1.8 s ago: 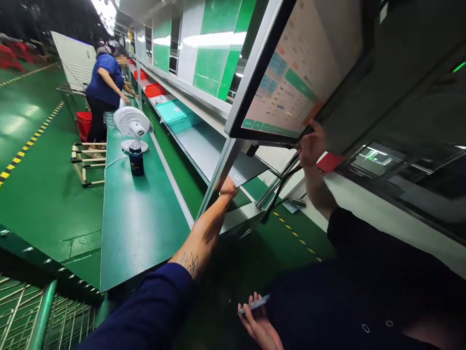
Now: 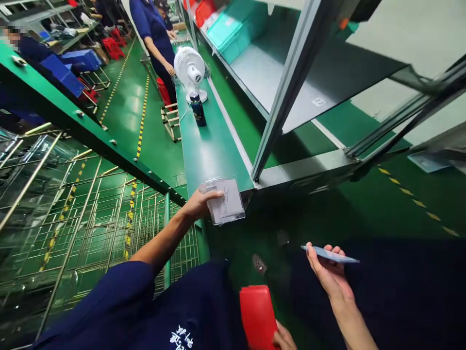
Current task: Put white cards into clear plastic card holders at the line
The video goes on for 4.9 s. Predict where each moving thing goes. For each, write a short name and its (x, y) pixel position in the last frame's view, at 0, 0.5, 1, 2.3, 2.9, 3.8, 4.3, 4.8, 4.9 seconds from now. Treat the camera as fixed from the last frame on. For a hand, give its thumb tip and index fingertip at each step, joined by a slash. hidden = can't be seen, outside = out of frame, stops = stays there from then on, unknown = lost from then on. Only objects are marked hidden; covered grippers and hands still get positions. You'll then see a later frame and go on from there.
small red plastic tray: hidden (213, 185) (201, 168) (146, 188) stops
stack of clear card holders with white cards: (224, 200) (183, 203) (178, 206) (199, 207) (194, 211) (198, 209) (197, 203) (192, 203) (191, 203)
fanned bunch of clear card holders: hidden hidden hidden (239, 214) (254, 209) (233, 200) (242, 203) (235, 201) (242, 200)
left hand: (225, 191)/(229, 183) (184, 192)/(190, 188) (173, 193)/(184, 191) (199, 201)/(207, 191) (193, 200)/(203, 190) (193, 204)/(206, 193) (192, 196)/(204, 187) (184, 186)/(207, 190) (182, 185)/(201, 188)

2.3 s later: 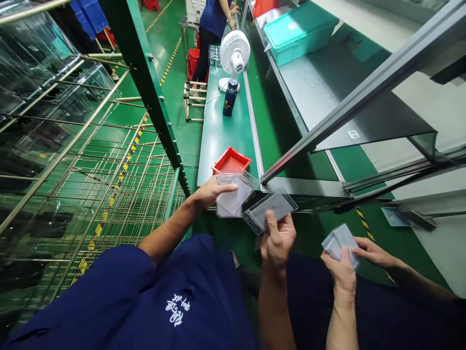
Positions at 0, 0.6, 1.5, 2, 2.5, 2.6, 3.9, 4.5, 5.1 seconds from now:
stack of clear card holders with white cards: (234, 193) (232, 195) (237, 194) (234, 188) (230, 187) (229, 186) (207, 180) (202, 181) (233, 183)
fanned bunch of clear card holders: (270, 209) (288, 209) (267, 196) (275, 201) (268, 197) (275, 198) (258, 203) (222, 217) (258, 204)
left hand: (240, 187)/(242, 180) (239, 184)/(243, 178) (237, 188)/(245, 182) (237, 180)/(241, 176) (233, 170)/(243, 179) (232, 168)/(238, 176) (208, 154)/(228, 161) (205, 143)/(209, 173) (228, 174)/(230, 174)
right hand: (267, 208)/(270, 205) (287, 204)/(292, 198) (265, 200)/(269, 195) (274, 200)/(277, 195) (265, 197)/(266, 192) (275, 198)/(275, 192) (257, 200)/(257, 193) (226, 213)/(219, 204) (257, 205)/(259, 199)

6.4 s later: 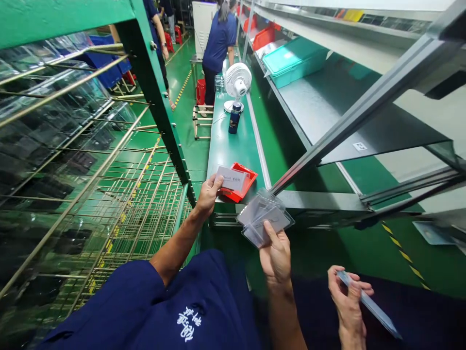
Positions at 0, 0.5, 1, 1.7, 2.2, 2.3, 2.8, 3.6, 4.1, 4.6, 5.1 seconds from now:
stack of clear card holders with white cards: (232, 180) (240, 193) (240, 194) (247, 206) (236, 201) (236, 202) (238, 205) (238, 206) (240, 208) (244, 194) (238, 180)
left hand: (225, 174)/(227, 176) (236, 187)/(236, 184) (237, 189)/(235, 182) (241, 190)/(241, 205) (229, 181)/(234, 192) (229, 180)/(233, 191) (233, 185)/(239, 194) (228, 188)/(235, 196) (240, 199)/(242, 203) (247, 198)/(246, 190) (238, 183)/(238, 174)
right hand: (265, 217)/(264, 213) (268, 219)/(271, 216) (269, 216)/(271, 210) (270, 210)/(271, 205) (271, 211)/(271, 204) (271, 211)/(272, 205) (267, 212)/(268, 206) (267, 214)/(269, 209) (265, 213)/(267, 210) (262, 214)/(263, 205) (261, 216)/(261, 210)

